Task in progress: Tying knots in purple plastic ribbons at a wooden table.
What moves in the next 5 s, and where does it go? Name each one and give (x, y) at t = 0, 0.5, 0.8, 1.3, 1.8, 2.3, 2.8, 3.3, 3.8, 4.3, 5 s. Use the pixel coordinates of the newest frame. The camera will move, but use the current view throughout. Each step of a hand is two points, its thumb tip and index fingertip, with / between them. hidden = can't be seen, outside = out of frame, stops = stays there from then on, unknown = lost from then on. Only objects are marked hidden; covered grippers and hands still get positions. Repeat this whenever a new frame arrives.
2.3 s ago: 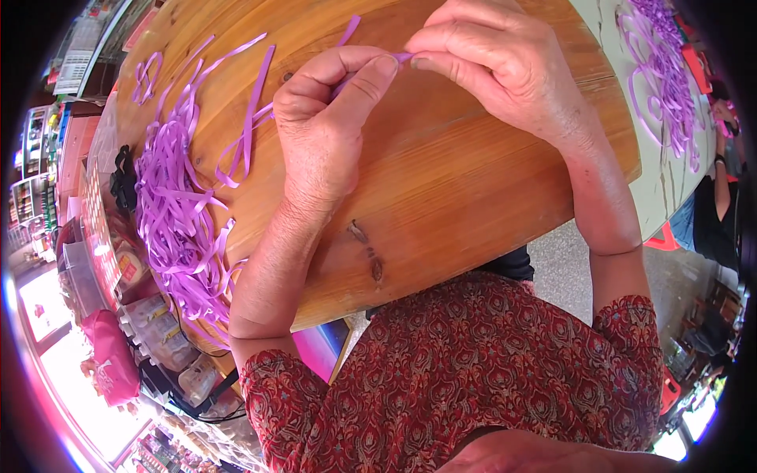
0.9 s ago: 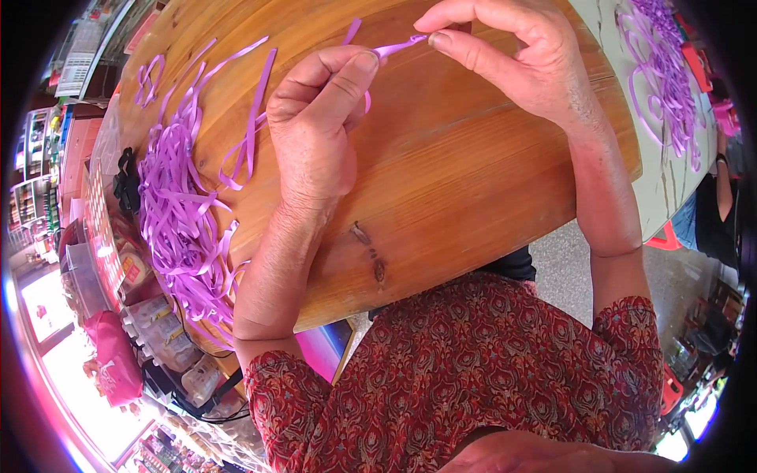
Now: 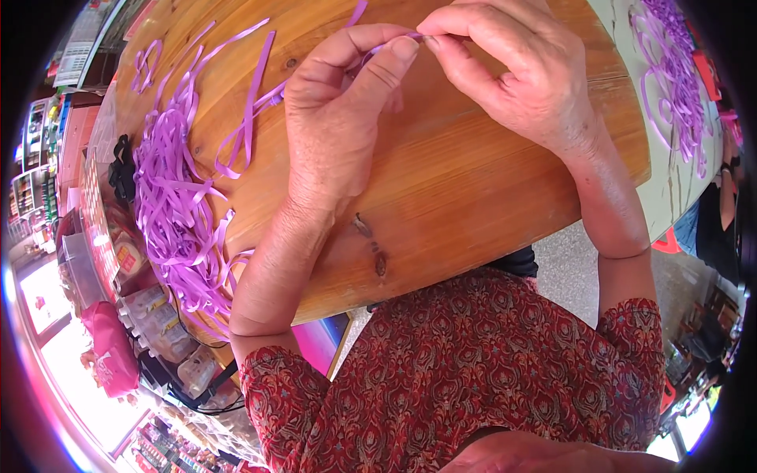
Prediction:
purple plastic ribbon: (412, 37) (420, 46) (409, 44) (412, 45) (411, 44) (399, 59) (415, 52) (419, 38) (418, 50) (402, 46) (387, 31)
left hand: (406, 50)/(412, 36) (407, 54)/(411, 41) (399, 52)/(404, 41) (397, 53)/(403, 42) (398, 53)/(400, 26) (408, 59)/(412, 46) (404, 64)/(406, 48) (401, 45)/(409, 37) (406, 47)/(421, 43) (376, 36)/(388, 55) (354, 25)/(382, 52)
right hand: (455, 34)/(453, 21) (449, 39)/(455, 31) (455, 41)/(452, 28) (452, 45)/(450, 34) (445, 31)/(468, 33) (442, 60)/(445, 43) (452, 57)/(454, 45) (445, 48)/outside (442, 59)/(430, 30) (441, 48)/(448, 39) (422, 60)/(415, 34)

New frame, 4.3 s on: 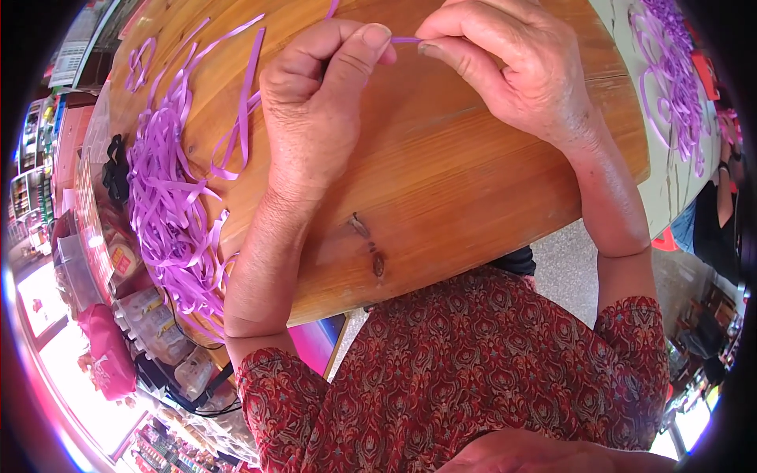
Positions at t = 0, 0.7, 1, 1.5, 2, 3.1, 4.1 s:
purple plastic ribbon: (402, 40) (388, 24) outside (372, 4) (383, 61) (360, 47) (416, 21)
left hand: (376, 30)/(388, 49) (352, 18)/(382, 46) outside/(417, 6) unknown
right hand: (443, 43)/(451, 34) (422, 55)/(415, 28) (397, 147)/(373, 98) (466, 30)/(452, 26) (465, 28)/(443, 26) (465, 8)/outside (465, 8)/outside

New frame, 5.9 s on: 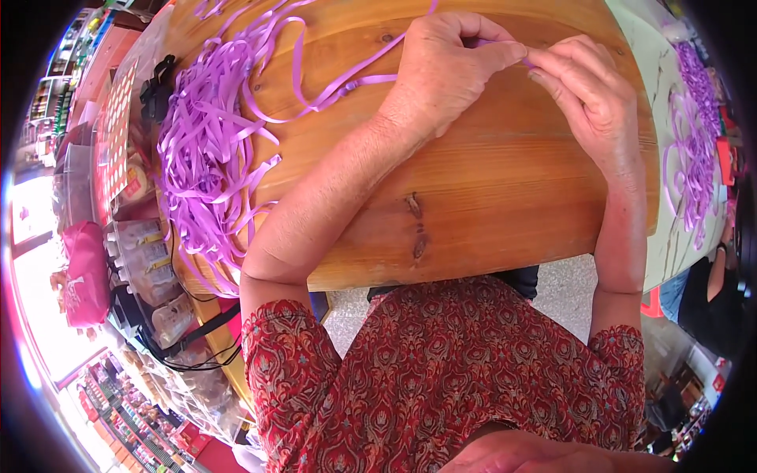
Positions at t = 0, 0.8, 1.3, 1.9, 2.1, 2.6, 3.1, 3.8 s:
purple plastic ribbon: (369, 80) (544, 34) (521, 35) (530, 40) (539, 45) (518, 66) (506, 46) (530, 51)
left hand: (519, 52)/(512, 50) (522, 42)/(519, 37) (519, 53)/(521, 39) (521, 45)/(526, 42) (522, 49)/(525, 48) (507, 61)/(504, 62) (512, 55)/(502, 53) (525, 56)/(528, 46)
right hand: (538, 75)/(538, 56) (606, 66)/(564, 33) (538, 64)/(530, 37) (540, 63)/(535, 37) (554, 84)/(547, 61) (545, 72)/(544, 55) (549, 65)/(563, 46) (547, 58)/(536, 59)

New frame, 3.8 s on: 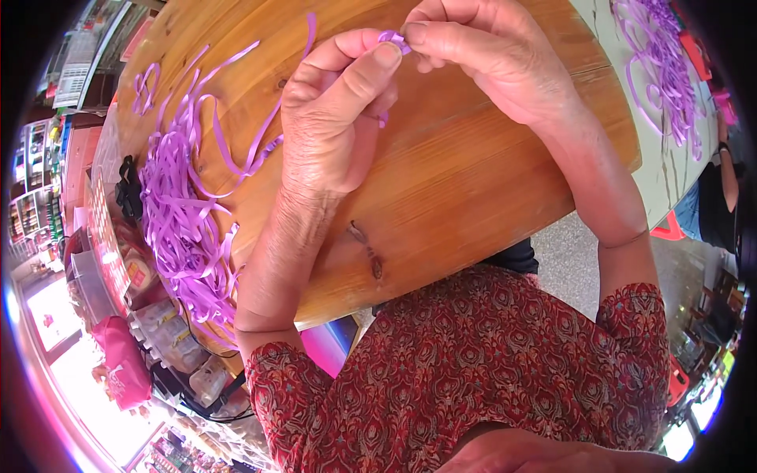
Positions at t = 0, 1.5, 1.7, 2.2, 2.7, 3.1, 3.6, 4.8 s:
purple plastic ribbon: (393, 40) (408, 39) (405, 37) (398, 35) (403, 41) (390, 51) (380, 33) (380, 29)
left hand: (381, 52)/(386, 37) (399, 63)/(396, 37) (386, 51)/(392, 43) (373, 52)/(378, 51) (378, 58)/(382, 54) (370, 54)/(374, 53) (354, 47)/(360, 44) (347, 45)/(354, 43)
right hand: (416, 36)/(410, 42) (440, 29)/(456, 31) (449, 31)/(459, 25) (450, 23)/(452, 14) (428, 50)/(404, 8) (429, 53)/(426, 47) (421, 52)/(408, 19) (432, 25)/(425, 10)

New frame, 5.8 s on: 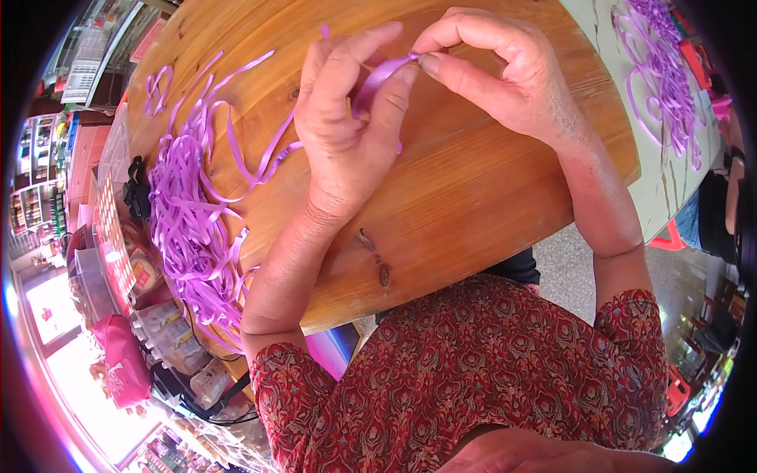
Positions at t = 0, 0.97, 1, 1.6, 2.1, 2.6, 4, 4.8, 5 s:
purple plastic ribbon: (384, 71) (415, 61) (416, 58) (416, 66) (397, 88) (416, 57) (407, 64) (416, 74) (413, 72)
left hand: (404, 71)/(401, 40) (409, 71)/(407, 63) (407, 69)/(408, 61) (403, 73)/(413, 51) (409, 83)/(409, 71) (407, 73)/(412, 60) (385, 59)/(406, 75) (398, 67)/(415, 82) (391, 67)/(411, 84)
right hand: (445, 68)/(444, 62) (442, 72)/(445, 64) (444, 71)/(446, 64) (447, 77)/(443, 66) (442, 83)/(451, 74) (450, 58)/(443, 52) (446, 60)/(418, 30) (446, 58)/(425, 32) (452, 64)/(420, 27)

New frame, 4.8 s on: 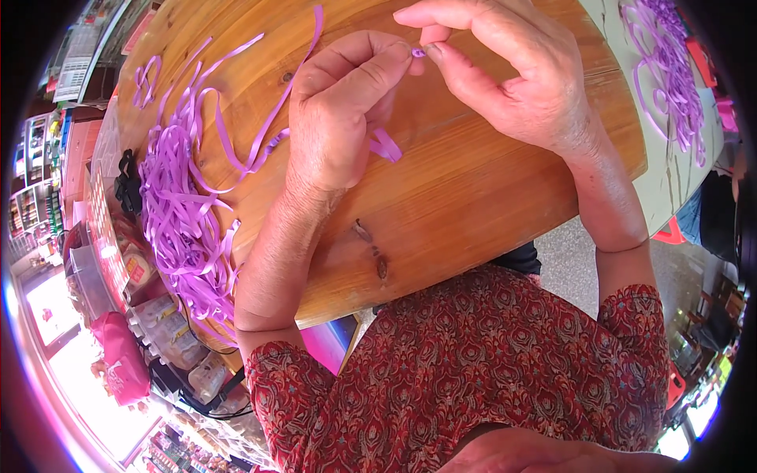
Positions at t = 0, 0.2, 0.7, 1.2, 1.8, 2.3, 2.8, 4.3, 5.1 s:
purple plastic ribbon: (416, 53) (412, 52) (420, 52) (398, 45) (398, 67) (401, 48) (399, 51) (367, 73) (413, 38)
left hand: (396, 46)/(415, 63) (388, 46)/(410, 64) (397, 46)/(418, 64) (408, 53)/(407, 23) (407, 71)/(406, 57) (409, 63)/(406, 32) (406, 54)/(409, 30) (406, 52)/(411, 52) (402, 49)/(409, 50)
right hand: (450, 36)/(428, 6) (457, 42)/(421, 0) (452, 32)/(439, 25) (451, 39)/(438, 11) (447, 49)/(441, 25) (451, 33)/(447, 9) (458, 45)/(459, 24) (448, 52)/(441, 41) (453, 30)/(444, 17)

